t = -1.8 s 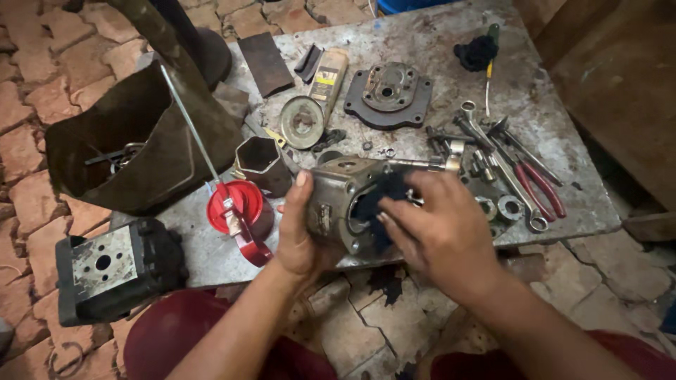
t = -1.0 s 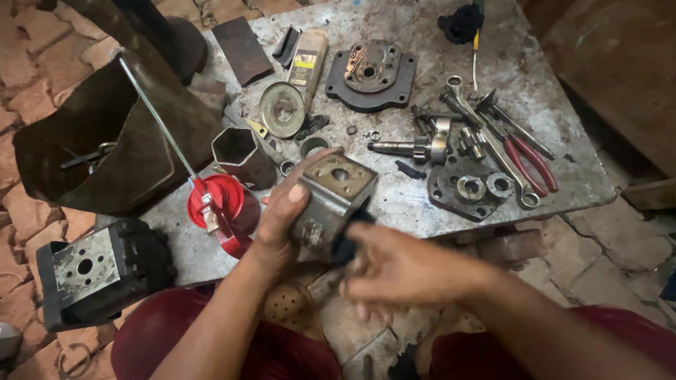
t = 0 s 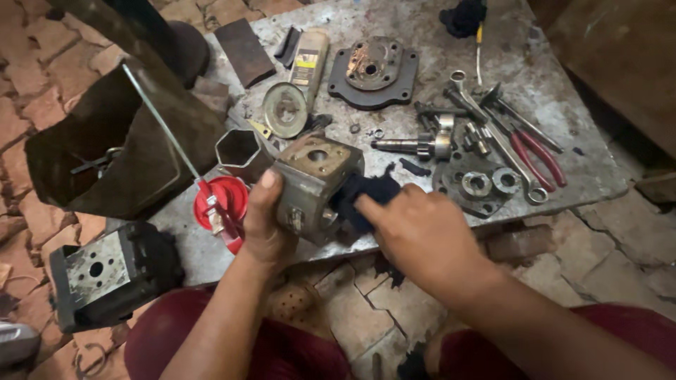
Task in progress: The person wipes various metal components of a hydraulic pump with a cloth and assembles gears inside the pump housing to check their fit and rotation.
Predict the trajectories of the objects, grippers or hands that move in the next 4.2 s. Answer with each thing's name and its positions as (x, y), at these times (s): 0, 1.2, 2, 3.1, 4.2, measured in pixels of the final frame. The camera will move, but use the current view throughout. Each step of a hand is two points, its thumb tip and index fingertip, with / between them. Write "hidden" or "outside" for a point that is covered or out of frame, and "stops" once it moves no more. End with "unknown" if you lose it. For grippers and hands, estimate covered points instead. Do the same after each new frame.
metal pump housing with oval bore: (315, 187) (350, 211) (333, 206) (339, 267) (349, 214)
dark navy wiping cloth: (368, 201) (317, 197) (391, 184) (403, 248) (419, 216)
left hand: (269, 176)/(311, 144) (332, 230)/(327, 144) (353, 240)/(313, 142) (351, 273)/(367, 212) (376, 284)/(316, 146)
right hand: (382, 233)/(367, 208) (360, 274)/(348, 247) (392, 228)/(383, 202) (426, 266)/(409, 268) (404, 255)/(378, 242)

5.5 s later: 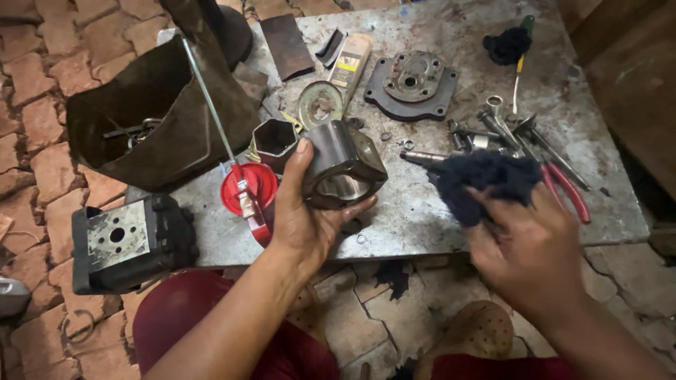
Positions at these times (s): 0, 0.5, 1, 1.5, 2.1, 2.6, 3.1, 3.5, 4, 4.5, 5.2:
metal pump housing with oval bore: (342, 164) (370, 194) (404, 226) (415, 223) (419, 227) (402, 223) (411, 238) (405, 228) (404, 223) (389, 199) (352, 173)
dark navy wiping cloth: (484, 184) (513, 160) (452, 202) (505, 171) (437, 191) (455, 188) (418, 207) (416, 229) (412, 203) (488, 190) (481, 186)
left hand: (302, 145)/(342, 140) (400, 240)/(337, 147) (410, 277)/(418, 206) (420, 271)/(417, 193) (412, 276)/(427, 194) (420, 269)/(391, 176) (413, 279)/(429, 214) (406, 274)/(418, 206) (395, 275)/(422, 210) (406, 247)/(375, 172) (310, 158)/(347, 146)
right hand: (475, 222)/(474, 189) (509, 174)/(506, 196) (428, 235)/(442, 184) (498, 137)/(489, 128) (427, 210)/(414, 160) (454, 183)/(485, 139) (444, 250)/(426, 230) (444, 261)/(418, 248) (433, 240)/(423, 228) (484, 248)/(465, 187) (476, 209)/(475, 173)

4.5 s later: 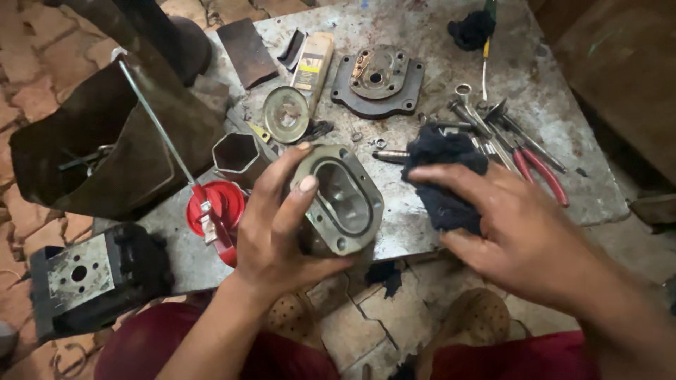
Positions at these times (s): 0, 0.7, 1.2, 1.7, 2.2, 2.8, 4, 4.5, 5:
metal pump housing with oval bore: (336, 203) (300, 177) (301, 206) (304, 225) (317, 227) (361, 213) (357, 207) (334, 206) (334, 206)
dark navy wiping cloth: (446, 177) (435, 176) (369, 220) (373, 281) (379, 243) (415, 241) (479, 198) (472, 200) (447, 185)
silver round bushing: (470, 195) (470, 195) (470, 195) (470, 195) (470, 195) (470, 195) hidden (430, 202) (363, 223)
left hand: (367, 247)/(310, 179) (249, 169)/(297, 149) (266, 202)/(307, 151) (304, 262)/(298, 147) (316, 253)/(308, 156) (381, 265)/(340, 166) (357, 212)/(333, 158) (394, 246)/(383, 206) (381, 244)/(361, 196)
right hand: (448, 238)/(423, 177) (433, 200)/(427, 163) (386, 243)/(362, 204) (378, 285)/(343, 271) (395, 253)/(370, 232) (402, 254)/(390, 237) (471, 216)/(479, 194) (437, 222)/(439, 212) (459, 165)/(429, 153)

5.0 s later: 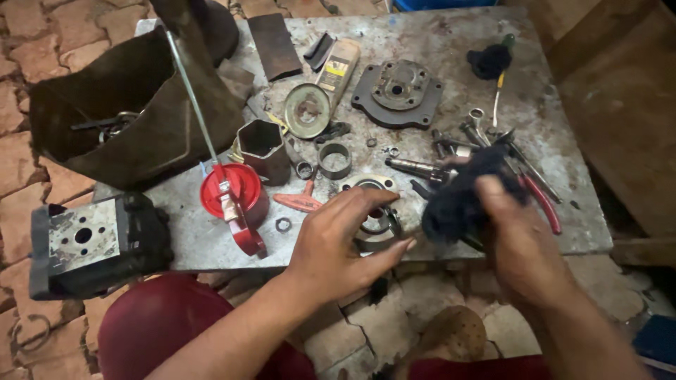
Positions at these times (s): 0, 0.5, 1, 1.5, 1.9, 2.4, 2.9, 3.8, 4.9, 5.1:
dark navy wiping cloth: (467, 198) (415, 187) (414, 216) (412, 216) (423, 202) (410, 216) (416, 191) (385, 210) (389, 205) (465, 162)
silver round bushing: (393, 222) (405, 231) (399, 226) (393, 221) (404, 218) (396, 215) (389, 211) hidden hidden (369, 189)
left hand: (404, 244)/(392, 197) (408, 262)/(391, 216) (398, 258)/(392, 214) (386, 231)/(381, 193) (399, 244)/(392, 209) (392, 246)/(387, 203) (380, 221)/(380, 204) (366, 198)/(373, 207) (366, 209)/(373, 205) (353, 198)/(357, 188)
right hand: (482, 181)/(452, 168) (424, 185)/(397, 172) (405, 210)/(410, 182) (415, 206)/(419, 189) (423, 190)/(437, 177) (404, 210)/(399, 198) (425, 174)/(401, 171) (387, 223)/(384, 178) (399, 212)/(402, 172) (455, 171)/(463, 143)

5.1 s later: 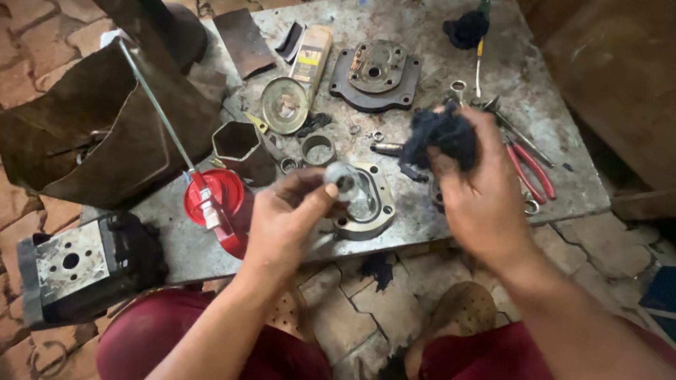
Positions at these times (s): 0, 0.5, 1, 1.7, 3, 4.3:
metal pump housing with oval bore: (359, 203) (359, 203) (359, 203) (359, 203) (359, 203) (363, 181)
dark navy wiping cloth: (439, 141) (417, 152) (395, 172) (408, 167) (410, 149) (394, 217)
silver round bushing: (342, 180) (355, 195) (366, 212) (372, 198) (369, 215) (280, 157)
left hand: (330, 191)/(336, 180) (337, 201)/(345, 192) (357, 214)/(365, 197) (366, 228)/(369, 201) (379, 238)/(362, 196) (303, 169)/(279, 141)
right hand: (430, 152)/(435, 122) (405, 164)/(410, 133) (400, 176)/(395, 160) (402, 175)/(398, 153) (400, 156)/(412, 131) (412, 219)/(380, 185)

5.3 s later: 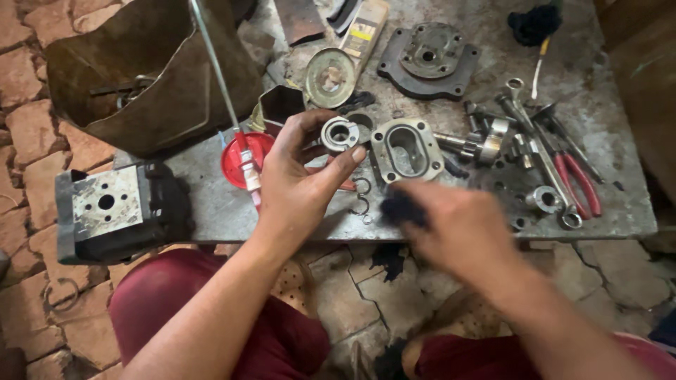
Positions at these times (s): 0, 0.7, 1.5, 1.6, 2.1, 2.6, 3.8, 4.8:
dark navy wiping cloth: (402, 208) (373, 246) (502, 216) (501, 215) (492, 212) (502, 190) (485, 236) (474, 228)
silver round bushing: (340, 134) (362, 149) (414, 207) (416, 209) (414, 214) (406, 205) (413, 201) (428, 206)
thin black curved rubber seal: (361, 196) (395, 194) (445, 191) (446, 189) (438, 188) (427, 170) (444, 205) (426, 208)
left hand: (359, 153)/(339, 117) (378, 169)/(357, 127) (410, 242)/(413, 177) (412, 244)/(416, 183) (411, 248)/(414, 200) (408, 229)/(409, 189) (406, 229)/(409, 169) (406, 231)/(413, 168)
right hand: (407, 220)/(393, 186) (393, 257)/(385, 238) (483, 228)/(483, 192) (481, 225)/(480, 190) (478, 221)/(470, 187) (473, 196)/(475, 185) (468, 196)/(454, 196) (445, 200)/(437, 188)

